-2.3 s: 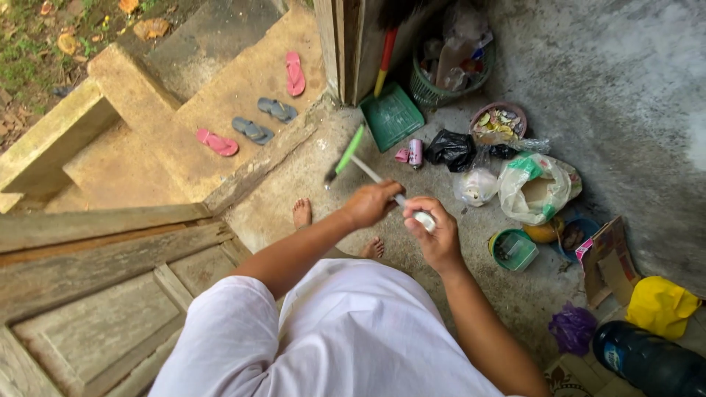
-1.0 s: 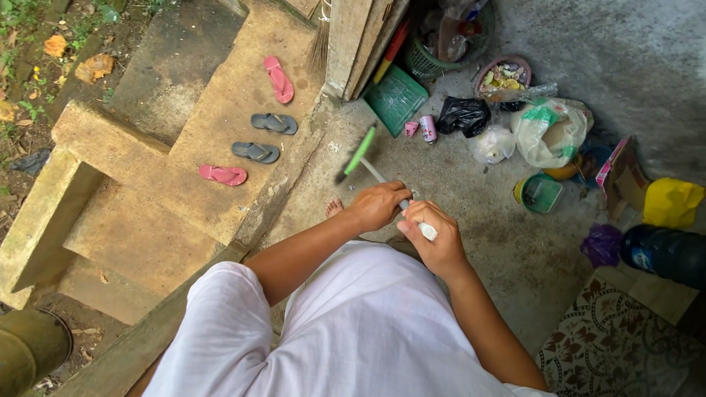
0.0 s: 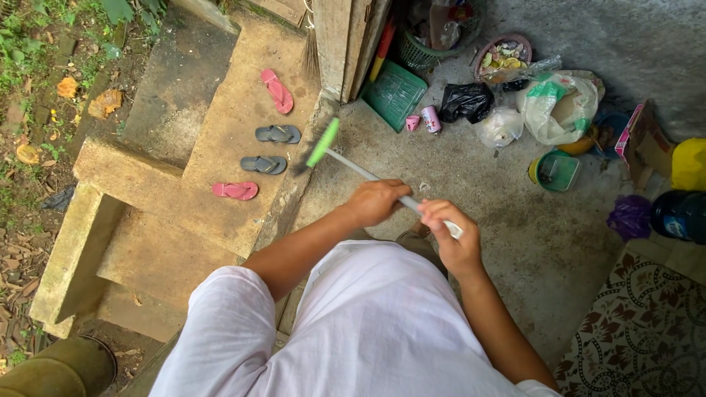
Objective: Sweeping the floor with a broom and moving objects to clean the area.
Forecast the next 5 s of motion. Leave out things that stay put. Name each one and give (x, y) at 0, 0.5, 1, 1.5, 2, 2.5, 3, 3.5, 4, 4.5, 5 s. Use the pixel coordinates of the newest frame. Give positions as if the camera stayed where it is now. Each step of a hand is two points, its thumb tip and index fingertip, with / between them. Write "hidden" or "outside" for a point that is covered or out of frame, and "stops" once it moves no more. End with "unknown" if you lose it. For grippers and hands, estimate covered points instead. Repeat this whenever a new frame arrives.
green broom with grey handle: (349, 163) (383, 175) (316, 163) (421, 184) (317, 162) (384, 176) (314, 162) (357, 174) (297, 172) (250, 211) (327, 289)
left hand: (402, 206)/(406, 196) (416, 208)/(425, 201) (377, 197)/(380, 190) (439, 229)/(449, 216) (370, 189)/(374, 185) (426, 219)/(433, 208) (368, 191)/(373, 184) (410, 205)/(418, 191) (355, 179)/(359, 174) (321, 181)/(317, 174) (342, 233)/(333, 236)
right hand: (431, 221)/(426, 224) (422, 210)/(418, 210) (413, 202)/(403, 200) (443, 224)/(440, 226) (400, 193)/(391, 193) (435, 223)/(436, 229) (386, 196)/(386, 204) (401, 209)/(407, 217) (358, 188)/(363, 191) (327, 183)/(341, 191) (318, 231)/(324, 236)

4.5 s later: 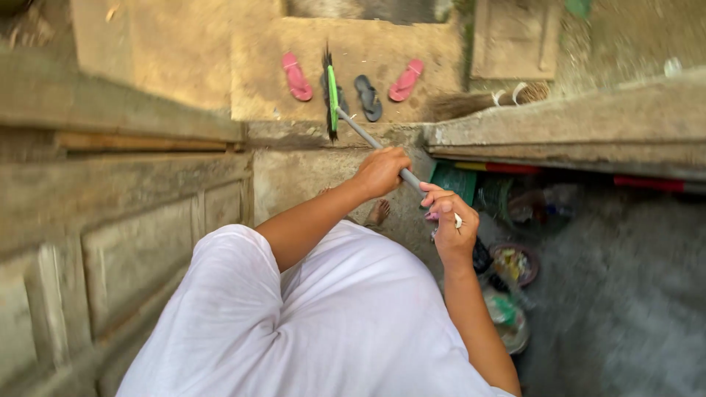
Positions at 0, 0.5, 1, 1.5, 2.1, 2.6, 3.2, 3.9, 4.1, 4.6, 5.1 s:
green broom with grey handle: (357, 129) (303, 230) (274, 196) (266, 145) (310, 316) (350, 243) (347, 340) (325, 382) (324, 343) outside outside
left hand: (401, 179)/(407, 172) (352, 216)/(345, 209) (324, 187)/(315, 184) (339, 149)/(336, 144) (349, 265)/(336, 263) (384, 214)/(384, 206) (399, 298)/(389, 290) (348, 342)/(337, 331) (352, 311)/(348, 299) (369, 394)/(363, 384) (334, 353)/(320, 345)
right hand: (446, 202)/(432, 213) (373, 204)/(366, 209) (324, 200)/(319, 197) (341, 167)/(333, 164) (359, 263)/(353, 270) (394, 254)/(384, 252) (416, 339)/(399, 344) (355, 386)/(351, 381) (358, 381)/(354, 378) outside outside

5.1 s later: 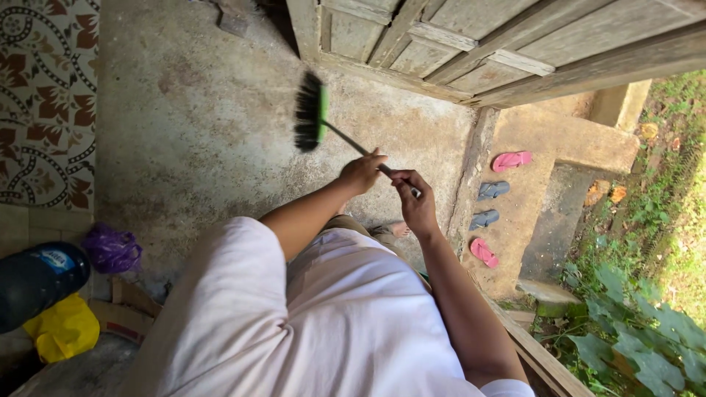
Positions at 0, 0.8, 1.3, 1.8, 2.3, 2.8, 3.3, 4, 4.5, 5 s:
green broom with grey handle: (345, 138) (475, 198) (497, 179) (624, 226) (552, 185) (668, 155) (647, 158) outside (663, 191) (664, 268)
left hand: (379, 172)/(384, 157) (494, 237)/(497, 222) (497, 207)/(503, 200) (590, 259)/(600, 249) (560, 221)/(560, 215) (624, 192)/(628, 194) (632, 214)/(639, 210) (671, 215)/(677, 213) (630, 235)/(640, 236) (589, 257)/(596, 263)
right hand: (394, 183)/(389, 182) (539, 259)/(536, 250) (536, 225)/(531, 219) (642, 283)/(635, 277) (633, 232)/(625, 225) (684, 210)/(677, 207) (700, 230)/(700, 223) outside (680, 250)/(685, 242) (646, 268)/(661, 263)

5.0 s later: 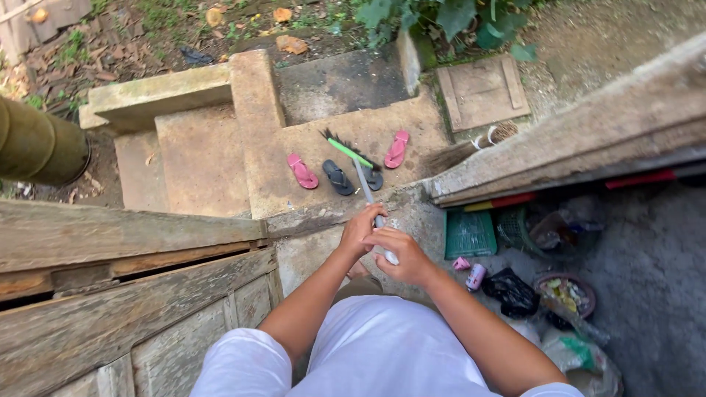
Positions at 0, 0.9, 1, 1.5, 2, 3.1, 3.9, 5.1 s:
green broom with grey handle: (363, 182) (458, 284) (461, 285) outside outside outside outside outside
left hand: (380, 227)/(382, 214) (453, 312)/(463, 305) (451, 317)/(465, 315) outside outside outside outside outside
right hand: (378, 256)/(367, 244) (480, 353)/(479, 338) (489, 367)/(489, 352) outside outside outside outside outside

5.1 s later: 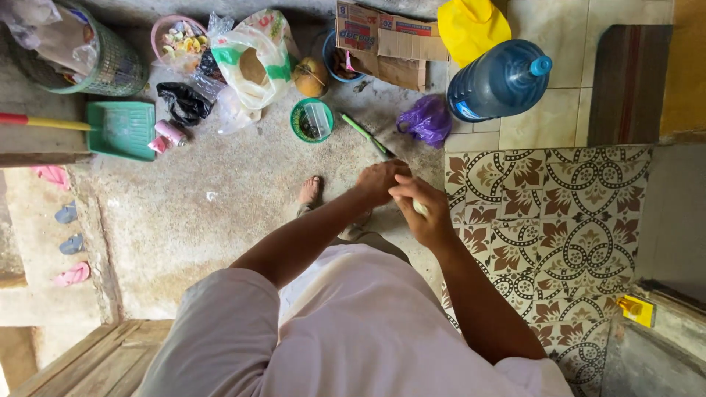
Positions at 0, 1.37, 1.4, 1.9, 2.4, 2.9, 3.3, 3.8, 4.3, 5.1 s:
green broom with grey handle: (381, 151) (393, 142) (392, 142) (375, 190) (385, 142) (375, 166) (385, 156) (373, 172) (377, 142) (371, 165)
left hand: (399, 193)/(408, 179) (411, 189)/(419, 168) (407, 186)/(414, 167) (409, 223)/(414, 202) (407, 190)/(415, 165) (407, 205)/(415, 182) (422, 198)/(435, 179) (398, 205)/(406, 187) (408, 189)/(419, 171) (405, 211)/(417, 191)
right hand: (395, 198)/(393, 192) (405, 197)/(403, 198) (400, 195)/(396, 197) (402, 233)/(398, 233) (395, 209)/(390, 213) (393, 218)/(391, 223) (413, 223)/(411, 228) (387, 218)/(389, 221) (390, 209)/(393, 214) (387, 230)/(388, 236)

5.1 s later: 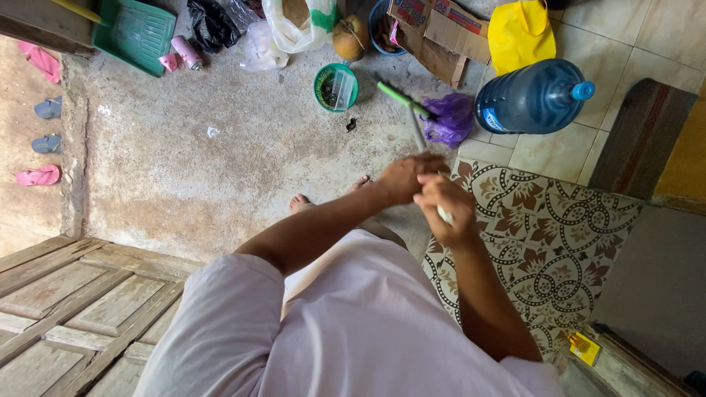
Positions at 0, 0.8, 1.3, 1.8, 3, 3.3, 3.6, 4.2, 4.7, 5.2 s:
green broom with grey handle: (417, 130) (368, 161) (328, 182) (340, 197) (274, 223) (257, 211) (169, 195) outside outside outside
left hand: (430, 189)/(449, 172) (389, 216)/(406, 200) (347, 216)/(358, 198) (365, 243)/(375, 233) (328, 239)/(330, 225) (307, 212)/(309, 205) (231, 196)/(238, 183) outside outside outside
right hand: (420, 197)/(421, 203) (368, 235)/(367, 243) (331, 226)/(327, 232) (326, 276)/(325, 270) (270, 266)/(266, 258) (250, 240)/(251, 234) (189, 217)/(190, 214) outside outside outside

